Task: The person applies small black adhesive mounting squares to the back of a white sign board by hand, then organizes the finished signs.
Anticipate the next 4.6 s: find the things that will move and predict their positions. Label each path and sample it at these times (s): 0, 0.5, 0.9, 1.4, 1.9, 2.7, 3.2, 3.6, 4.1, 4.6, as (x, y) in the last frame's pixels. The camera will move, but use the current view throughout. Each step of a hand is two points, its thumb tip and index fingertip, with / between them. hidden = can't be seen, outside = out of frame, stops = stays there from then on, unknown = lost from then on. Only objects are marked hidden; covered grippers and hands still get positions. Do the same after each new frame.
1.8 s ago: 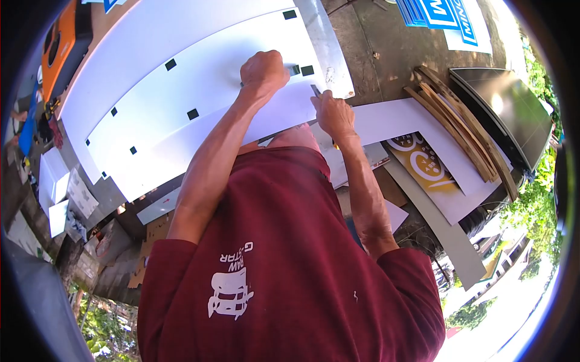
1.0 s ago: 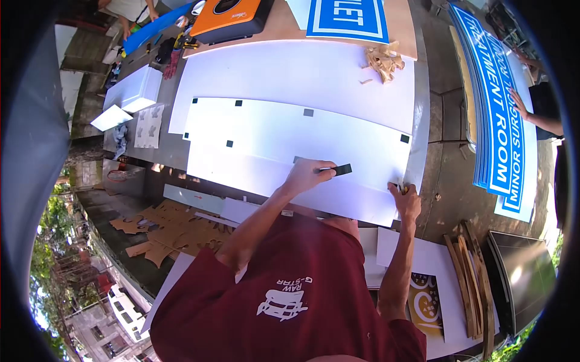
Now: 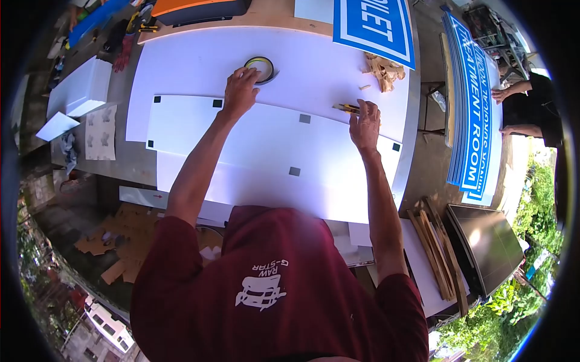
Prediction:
blue PRE-NATAL / POST NATAL ROOM sign with white back: (281, 143) (281, 143) (285, 140) (278, 136) (267, 154) (275, 149) (333, 137) (477, 164) (493, 124) (481, 107)
left hand: (256, 88)/(259, 74) (256, 177)/(247, 170) (250, 168)/(249, 168) (254, 169)/(251, 168) (246, 176)/(249, 171) (253, 177)/(254, 161) (327, 235)/(331, 224) (453, 181)/(459, 175) (490, 120)/(483, 111) (480, 99)/(476, 96)
right hand: (354, 115)/(360, 100) (398, 161)/(404, 156) (398, 159)/(404, 155) (397, 149)/(399, 146) (399, 184)/(412, 171) (350, 184)/(351, 174) (433, 247)/(437, 237) (479, 231)/(478, 224) (502, 150)/(496, 145) (488, 121)/(484, 118)

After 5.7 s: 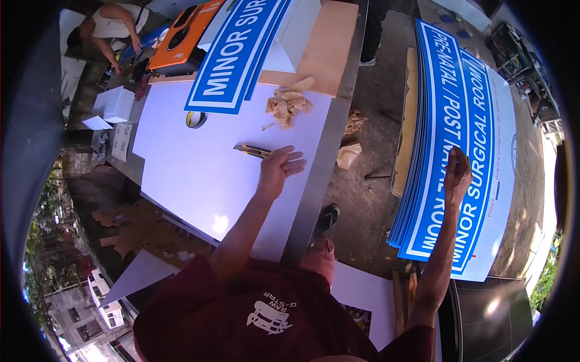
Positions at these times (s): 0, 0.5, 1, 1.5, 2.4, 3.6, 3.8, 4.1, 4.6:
black tape roll with yellow core: (196, 119) (196, 119) (196, 119) (196, 119) (196, 119) (198, 116) (192, 129) (179, 157) (182, 181)
yellow and black utility knife: (255, 151) (255, 151) (255, 151) (255, 151) (255, 151) (255, 151) (256, 148) (198, 170) (205, 208)
blue MINOR SURGICAL ROOM sign with white back: (243, 27) (243, 27) (241, 47) (274, 112) (224, 170) (241, 191) stops
left hand: (284, 150)/(293, 149) (193, 105)/(204, 106) (173, 166)/(187, 157) (182, 151)/(211, 145) (172, 172)/(179, 168) (199, 128)/(198, 121) (185, 138)/(188, 134) (173, 167)/(177, 160) (185, 190)/(190, 181)
right hand: (454, 150)/(454, 148) (272, 111)/(276, 113) (231, 97)/(237, 99) (240, 226)/(256, 197) (235, 253)/(221, 237) (249, 161)/(249, 145) (260, 160)/(261, 148) (187, 163)/(193, 162) (195, 198)/(200, 199)

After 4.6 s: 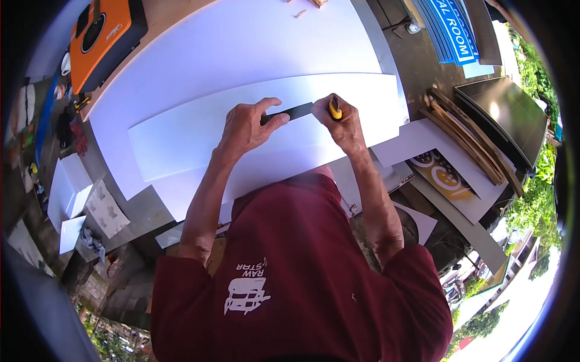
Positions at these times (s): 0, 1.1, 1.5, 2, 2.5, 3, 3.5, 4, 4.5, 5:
black tape roll with yellow core: (260, 119) (365, 75) (364, 75) (365, 76) (365, 76) (366, 76) (363, 76) (370, 76) (365, 107) (374, 144)
yellow and black utility knife: (335, 110) (398, 87) (398, 86) (397, 84) (397, 85) (392, 95) (389, 99) (395, 87) (396, 129) (404, 152)
left hand: (285, 118)/(276, 107) (378, 78)/(370, 77) (378, 78)/(369, 76) (379, 78)/(370, 76) (379, 79)/(370, 76) (377, 79)/(372, 76) (377, 77)/(369, 74) (380, 82)/(371, 79) (375, 114)/(369, 110) (386, 144)/(379, 142)
right hand: (313, 110)/(316, 110) (394, 82)/(396, 86) (394, 82)/(397, 85) (388, 81)/(402, 87) (388, 79)/(404, 86) (392, 96)/(399, 98) (393, 104)/(398, 104) (387, 83)/(400, 88) (391, 117)/(387, 120) (396, 144)/(395, 146)

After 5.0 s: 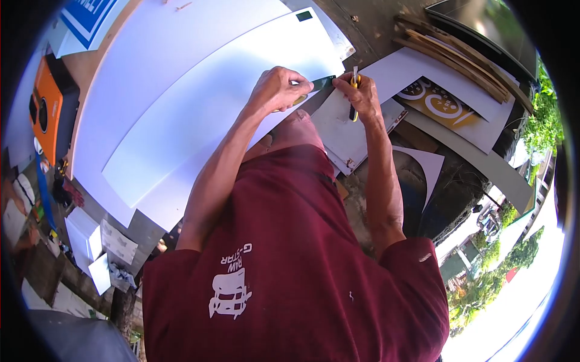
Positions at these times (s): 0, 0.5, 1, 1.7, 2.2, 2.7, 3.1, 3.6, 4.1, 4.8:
black tape roll with yellow core: (294, 93) (290, 74) (291, 76) (291, 77) (290, 75) (290, 76) (292, 76) (263, 78) (224, 101) (188, 90)
yellow and black utility knife: (354, 88) (351, 66) (348, 63) (346, 65) (354, 87) (335, 74) (336, 80) (341, 60) (285, 79) (242, 54)
left hand: (311, 87)/(307, 88) (310, 72)/(302, 69) (311, 71)/(302, 70) (311, 74)/(303, 72) (311, 73)/(301, 69) (310, 72)/(301, 70) (307, 69)/(300, 68) (282, 73)/(273, 74) (240, 95)/(236, 91) (199, 69)/(197, 74)
right hand: (334, 82)/(338, 85) (336, 67)/(340, 66) (335, 66)/(339, 63) (329, 68)/(345, 69) (345, 74)/(352, 78) (329, 73)/(339, 76) (331, 82)/(341, 84) (321, 62)/(350, 56) (260, 80)/(263, 77) (220, 56)/(226, 56)

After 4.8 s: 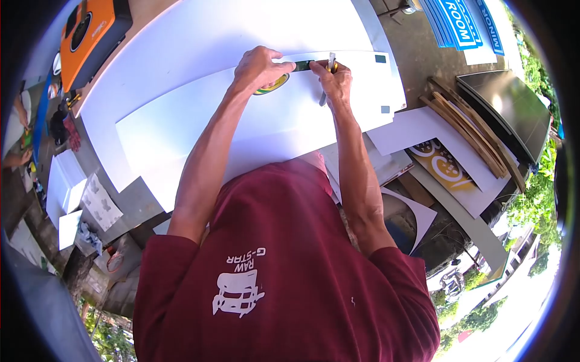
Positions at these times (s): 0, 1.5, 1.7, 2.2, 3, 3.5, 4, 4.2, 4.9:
black tape roll with yellow core: (270, 80) (251, 70) (252, 69) (251, 70) (251, 69) (225, 102) (251, 132) (263, 154) (262, 127)
yellow and black utility knife: (330, 72) (308, 57) (308, 58) (309, 77) (302, 95) (300, 59) (302, 133) (322, 144) (322, 116)
left hand: (292, 66)/(284, 69) (265, 63)/(260, 66) (265, 64)/(261, 67) (267, 64)/(261, 65) (266, 62)/(259, 64) (239, 102)/(238, 98) (267, 135)/(266, 131) (277, 144)/(278, 140) (282, 125)/(276, 120)
right hand: (311, 64)/(313, 67) (291, 62)/(308, 67) (288, 66)/(311, 63) (296, 64)/(308, 71) (295, 85)/(301, 93) (280, 65)/(299, 76) (283, 134)/(286, 133) (302, 141)/(304, 140) (306, 122)/(314, 120)

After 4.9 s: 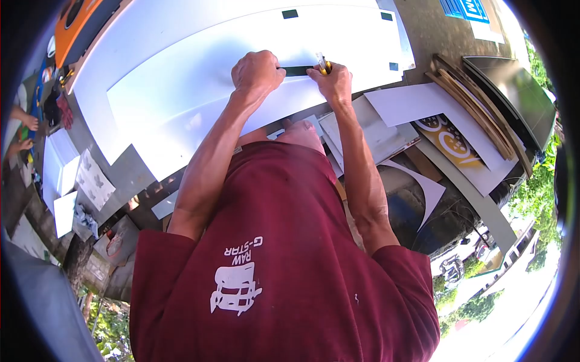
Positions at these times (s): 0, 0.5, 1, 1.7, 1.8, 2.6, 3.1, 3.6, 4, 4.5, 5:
black tape roll with yellow core: (259, 76) (258, 78) (259, 79) (260, 77) (261, 76) (260, 76) (213, 93) (135, 269) (102, 272) (66, 232) (119, 122)
yellow and black utility knife: (325, 67) (317, 68) (312, 65) (319, 66) (325, 80) (304, 91) (307, 63) (324, 74) (291, 110) (245, 108) (185, 110)
left hand: (282, 73)/(275, 69) (279, 76)/(273, 70) (278, 77)/(272, 72) (279, 76)/(272, 71) (278, 76)/(271, 73) (279, 73)/(272, 69) (238, 90)/(225, 86) (202, 345)/(167, 316) (115, 304)/(98, 291) (80, 264)/(59, 254) (132, 128)/(132, 109)
right hand: (308, 72)/(317, 72) (305, 74)/(314, 71) (304, 74)/(320, 69) (297, 67)/(328, 66) (309, 72)/(326, 76) (297, 98)/(310, 96) (297, 67)/(314, 70) (307, 74)/(319, 78) (269, 106)/(284, 105) (248, 93)/(270, 87) (162, 95)/(175, 91)

